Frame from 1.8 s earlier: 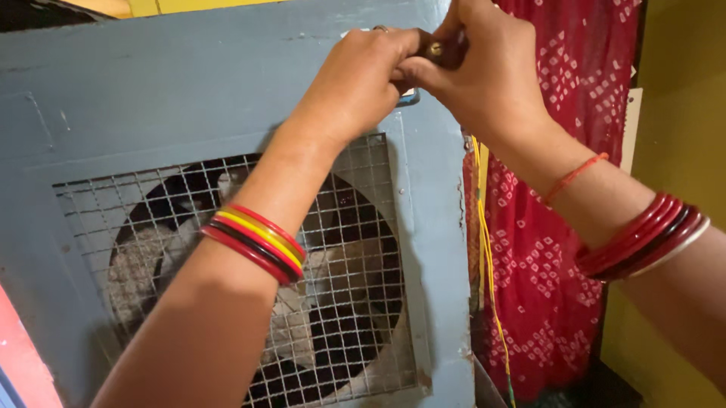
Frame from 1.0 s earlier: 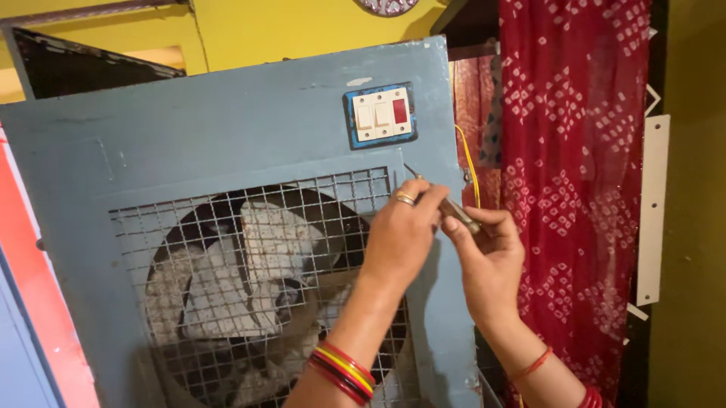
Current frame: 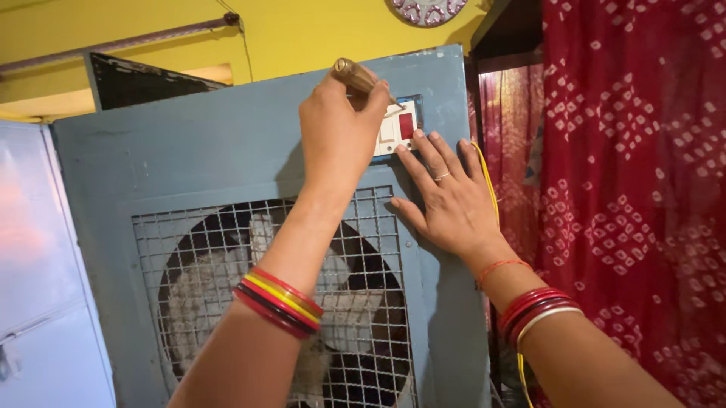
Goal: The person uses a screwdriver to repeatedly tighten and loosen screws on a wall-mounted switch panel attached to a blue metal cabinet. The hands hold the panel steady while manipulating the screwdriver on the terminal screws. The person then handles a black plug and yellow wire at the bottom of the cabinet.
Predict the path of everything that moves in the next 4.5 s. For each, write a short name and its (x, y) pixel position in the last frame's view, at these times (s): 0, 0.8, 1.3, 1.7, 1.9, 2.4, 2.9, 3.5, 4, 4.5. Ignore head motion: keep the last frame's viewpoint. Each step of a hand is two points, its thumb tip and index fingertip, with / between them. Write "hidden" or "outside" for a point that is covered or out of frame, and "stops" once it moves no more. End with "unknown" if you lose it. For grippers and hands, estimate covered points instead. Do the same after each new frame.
clear amber tester screwdriver: (365, 82) (369, 85) (371, 85) (374, 85) (376, 85) (382, 83) (384, 90) (387, 91) (393, 96) (383, 102)
left hand: (381, 82)/(373, 84) (386, 87)/(378, 85) (389, 91)/(369, 73) (392, 91)/(372, 76) (396, 90)/(373, 76) (414, 71)/(387, 83) (388, 78)/(376, 65) (400, 85)/(373, 64) (391, 68)/(372, 60) (367, 94)/(371, 80)

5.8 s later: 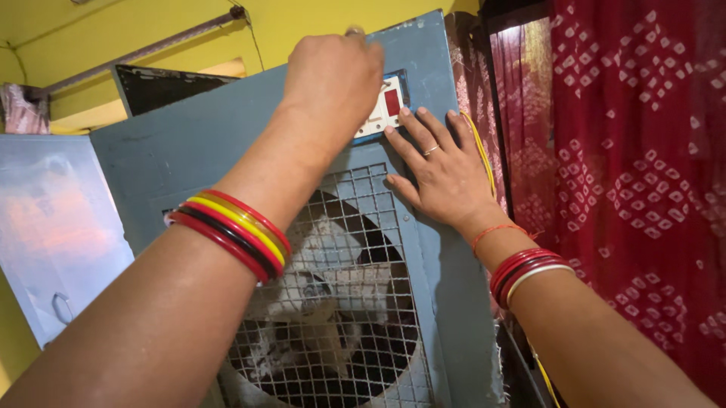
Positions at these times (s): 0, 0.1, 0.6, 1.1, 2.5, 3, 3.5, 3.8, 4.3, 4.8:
clear amber tester screwdriver: (379, 77) (380, 79) hidden hidden hidden (397, 150) (419, 90) (402, 68) (402, 60) (392, 54)
left hand: (361, 73)/(358, 68) (363, 69)/(362, 60) (360, 72)/(357, 67) (361, 81)/(356, 82) (390, 112)/(389, 118) (392, 134)/(405, 140) (392, 121)/(337, 74) (399, 128)/(344, 68) stops
right hand: (390, 179)/(391, 128) (390, 179)/(391, 129) (389, 178)/(390, 128) (391, 179)/(391, 129) (404, 174)/(409, 137) (403, 157)/(408, 143) (421, 95)/(439, 83) (402, 75)/(413, 58) (397, 63)/(413, 50) (388, 62)/(398, 46)

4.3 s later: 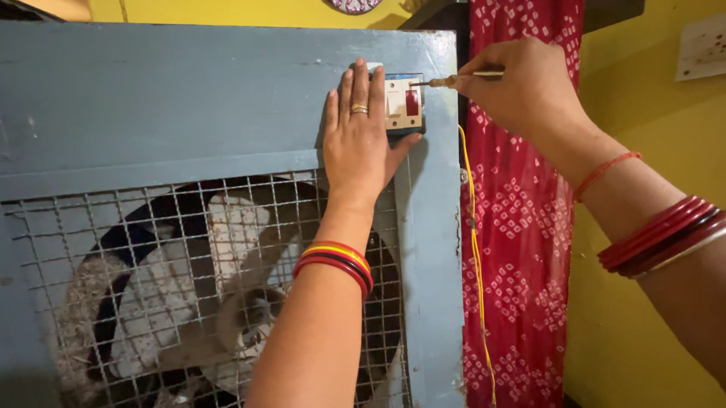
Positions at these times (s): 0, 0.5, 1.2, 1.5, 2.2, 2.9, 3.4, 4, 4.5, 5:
clear amber tester screwdriver: (459, 79) (451, 71) (452, 74) (444, 77) (434, 76) (431, 76) (422, 79) (469, 50) (471, 106) (446, 103)
left hand: (417, 138)/(375, 66) (418, 137)/(376, 66) (416, 137)/(375, 69) (417, 137)/(376, 68) (418, 136)/(377, 68) (418, 136)/(376, 68) (418, 136)/(376, 68) (417, 136)/(376, 66) (421, 131)/(404, 89) (418, 116)/(410, 100)
right hand: (460, 81)/(469, 73) (447, 76)/(457, 65) (454, 79)/(458, 69) (447, 70)/(467, 68) (443, 80)/(446, 67) (449, 81)/(451, 70) (453, 82)/(443, 76) (439, 76)/(437, 76) (449, 110)/(435, 85) (456, 98)/(453, 91)

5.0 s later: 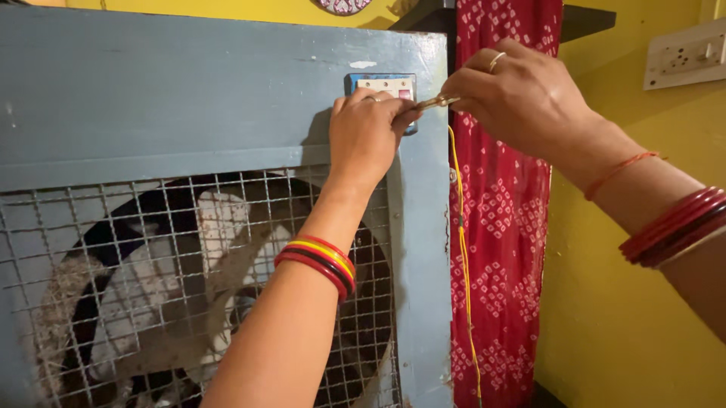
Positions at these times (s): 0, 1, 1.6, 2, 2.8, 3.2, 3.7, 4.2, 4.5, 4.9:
clear amber tester screwdriver: (445, 101) (433, 66) (432, 68) (424, 67) (421, 73) stops
left hand: (417, 114)/(409, 98) (415, 133)/(381, 59) stops
right hand: (455, 97)/(452, 89) (456, 54)/(446, 60) (445, 77)/(459, 49) (442, 64)/(455, 50) (439, 71)/(440, 48) (433, 88)/(446, 58) (433, 80)/(446, 57) (430, 88)/(442, 53) (438, 73)/(451, 63) (446, 81)/(438, 61)

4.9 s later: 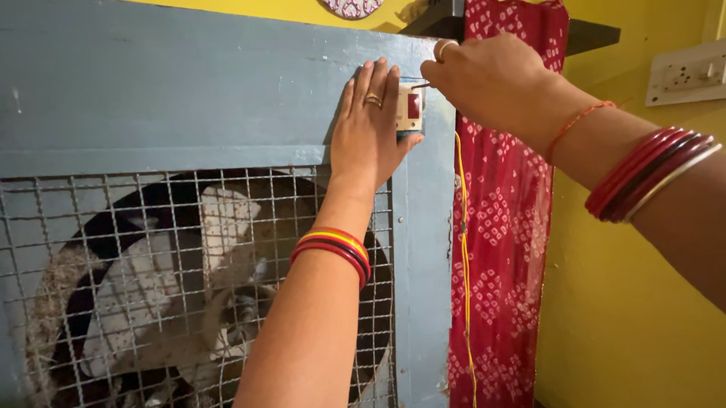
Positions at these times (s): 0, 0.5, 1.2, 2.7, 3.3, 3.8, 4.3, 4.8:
clear amber tester screwdriver: (428, 85) (428, 83) (429, 95) (617, 329) outside (721, 382) (650, 377) (583, 343)
left hand: (420, 137)/(392, 67) (420, 138)/(392, 68) (417, 139)/(393, 68) (610, 308)/(611, 305) (690, 344)/(678, 335) (649, 344)/(647, 340) (582, 344)/(581, 347) (516, 324)/(518, 326)
right hand: (450, 91)/(443, 72) (446, 84)/(442, 66) (434, 93)/(444, 108) (608, 343)/(618, 327) outside outside (680, 390)/(660, 369) (611, 356)/(597, 338)

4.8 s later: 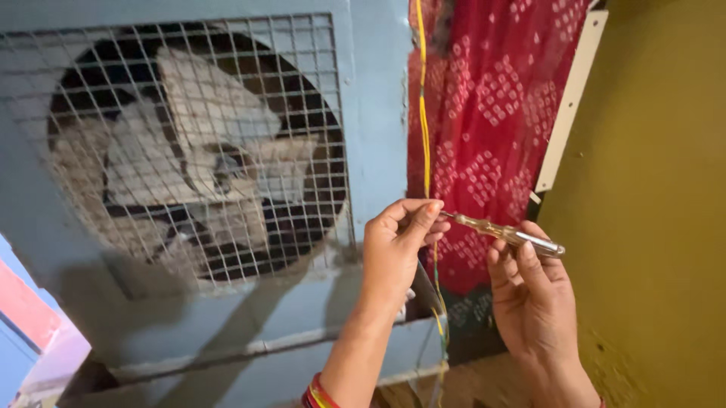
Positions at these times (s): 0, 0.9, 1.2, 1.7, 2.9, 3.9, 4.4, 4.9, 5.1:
clear amber tester screwdriver: (501, 232) outside outside outside outside outside outside outside outside
left hand: (431, 207)/(440, 209) outside outside outside outside outside outside outside outside
right hand: (528, 248)/(526, 229) outside outside outside outside outside outside outside outside

